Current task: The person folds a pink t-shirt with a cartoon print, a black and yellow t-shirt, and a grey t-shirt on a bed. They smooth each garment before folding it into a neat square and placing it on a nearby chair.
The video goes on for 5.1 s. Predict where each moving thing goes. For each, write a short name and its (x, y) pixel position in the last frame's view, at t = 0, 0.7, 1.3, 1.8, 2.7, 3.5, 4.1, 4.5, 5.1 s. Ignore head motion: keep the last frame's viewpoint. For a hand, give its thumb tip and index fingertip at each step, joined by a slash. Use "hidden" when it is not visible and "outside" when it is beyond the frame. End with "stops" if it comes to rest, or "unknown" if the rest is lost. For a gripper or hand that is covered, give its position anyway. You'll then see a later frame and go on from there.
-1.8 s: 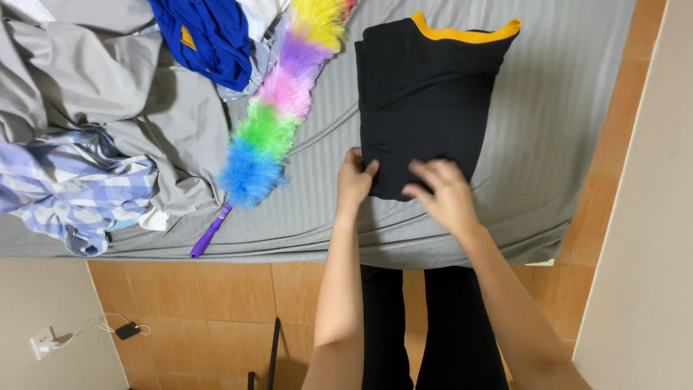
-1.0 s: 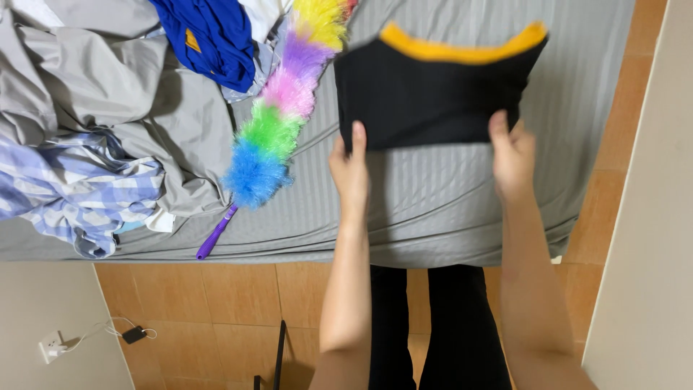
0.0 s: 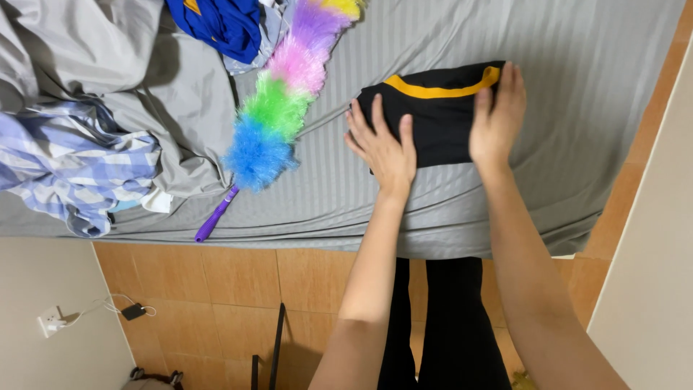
black t-shirt with yellow collar: (433, 119) (374, 301) outside outside outside outside outside hidden hidden
grey t-shirt: (168, 106) (168, 106) (168, 106) (168, 106) (168, 106) (168, 106) (168, 106) (168, 106) (105, 57)
left hand: (398, 117)/(365, 101) (339, 250)/(327, 254) outside outside outside outside outside (112, 354)/(118, 334) (44, 243)/(55, 225)
right hand: (485, 90)/(506, 65) (401, 206)/(415, 200) outside outside outside outside outside (105, 322)/(99, 292) (35, 79)/(31, 65)

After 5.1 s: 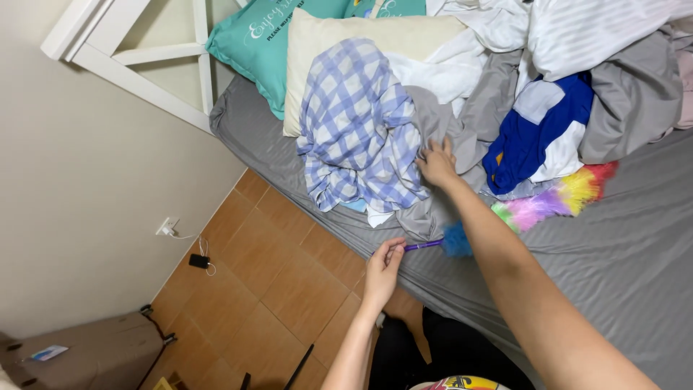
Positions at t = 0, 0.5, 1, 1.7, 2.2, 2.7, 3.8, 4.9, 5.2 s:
grey t-shirt: (431, 157) (437, 180) (494, 208) (484, 219) (478, 254) (523, 193) (500, 229) (519, 221) (489, 225)
left hand: (401, 247)/(404, 239) (435, 212)/(402, 175) (449, 210)/(447, 138) (432, 193)/(450, 166) (476, 245)/(504, 197) (509, 180)/(503, 190) (481, 212)/(489, 198) (475, 213)/(473, 208) (482, 194)/(477, 191)
right hand: (420, 157)/(422, 150) (484, 175)/(470, 178) (536, 204)/(499, 208) (500, 202)/(512, 200) (476, 244)/(470, 230) (551, 226)/(598, 198) (532, 244)/(535, 217) (535, 237)/(535, 201) (498, 226)/(504, 210)

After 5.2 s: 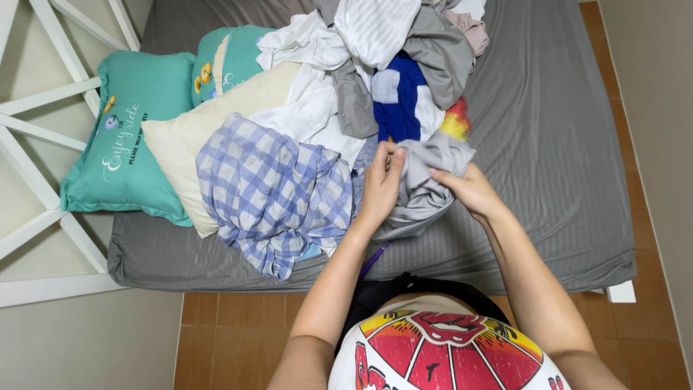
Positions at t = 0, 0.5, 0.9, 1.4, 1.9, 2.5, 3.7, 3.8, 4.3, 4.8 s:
grey t-shirt: (424, 184) (420, 194) (446, 175) (417, 204) (440, 188) (438, 190) (450, 176) (447, 178) (440, 178) (429, 174)
left hand: (405, 156)/(401, 157) (399, 146)/(406, 140) (416, 191)/(410, 165) (388, 154)/(385, 142) (408, 178)/(408, 163) (410, 164)/(411, 160) (424, 177)/(424, 167) (436, 188)/(429, 173) (393, 175)/(378, 169) (341, 142)/(313, 126)
right hand: (433, 174)/(428, 161) (445, 167)/(465, 136) (506, 129)/(511, 130) (432, 187)/(432, 176) (481, 148)/(456, 145) (463, 151)/(489, 122) (492, 142)/(483, 145) (483, 148)/(474, 150) (496, 140)/(490, 143) (539, 112)/(529, 113)

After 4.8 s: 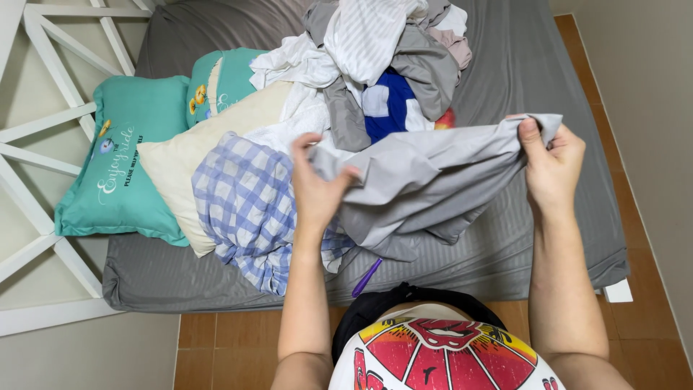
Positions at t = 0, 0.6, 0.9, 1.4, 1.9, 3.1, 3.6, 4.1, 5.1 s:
grey t-shirt: (422, 182) (432, 172) (446, 179) (447, 193) (432, 187) (458, 167) (529, 163) (613, 73) (497, 184)
left hand: (336, 155)/(308, 140) (412, 155)/(414, 162) (417, 156)/(423, 164) (426, 173)/(414, 136) (376, 133)/(378, 124) (381, 85)/(383, 74) (512, 107)/(533, 66) outside (448, 245)/(453, 244)
right hand: (523, 119)/(514, 121) (478, 153)/(472, 158) (500, 153)/(487, 150) (507, 133)/(494, 134) (505, 149)/(503, 131) (594, 137)/(593, 125) (677, 126)/(689, 106) unknown

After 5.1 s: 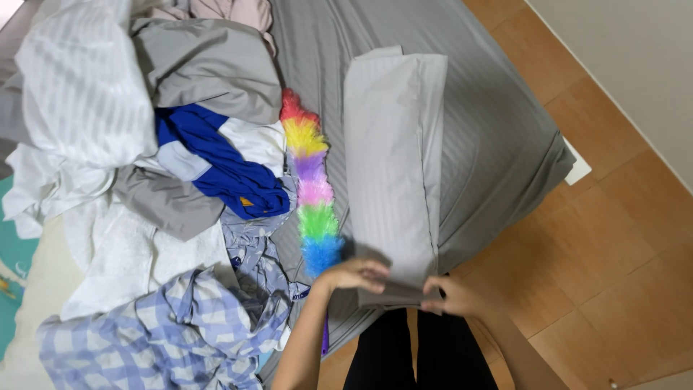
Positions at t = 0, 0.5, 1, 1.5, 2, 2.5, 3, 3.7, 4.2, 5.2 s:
grey t-shirt: (395, 173) (388, 179) (396, 177) (404, 181) (410, 191) (411, 201) (409, 214) (412, 156) (414, 160) (397, 182)
left hand: (382, 286)/(388, 272) (418, 139)/(400, 125) (419, 117)/(409, 119) (443, 128)/(436, 108) (396, 234)/(369, 227) (394, 286)/(376, 275) (390, 314)/(368, 285) (401, 142)/(385, 123) (409, 149)/(393, 130) (365, 228)/(371, 222)
right hand: (423, 301)/(424, 289) (409, 184)/(419, 177) (414, 188)/(409, 185) (430, 221)/(430, 225) (443, 263)/(453, 264) (449, 284)/(462, 273) (452, 305)/(452, 276) (426, 138)/(445, 118) (416, 146)/(427, 124) (426, 217)/(426, 207)

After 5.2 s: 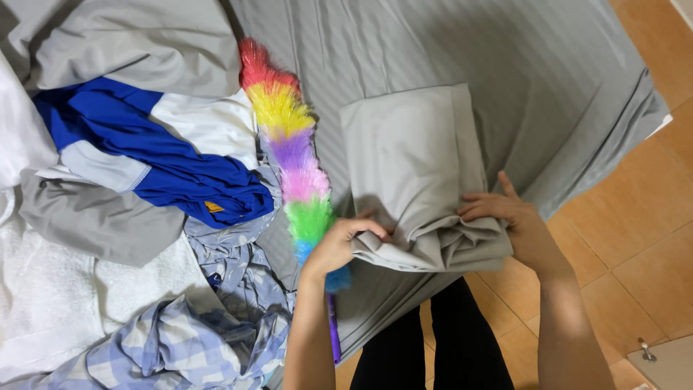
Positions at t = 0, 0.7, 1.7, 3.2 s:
grey t-shirt: (417, 179) (406, 148) outside outside
left hand: (373, 247)/(381, 238) (371, 144)/(338, 140) outside outside
right hand: (466, 233)/(465, 218) (447, 154)/(465, 146) outside outside

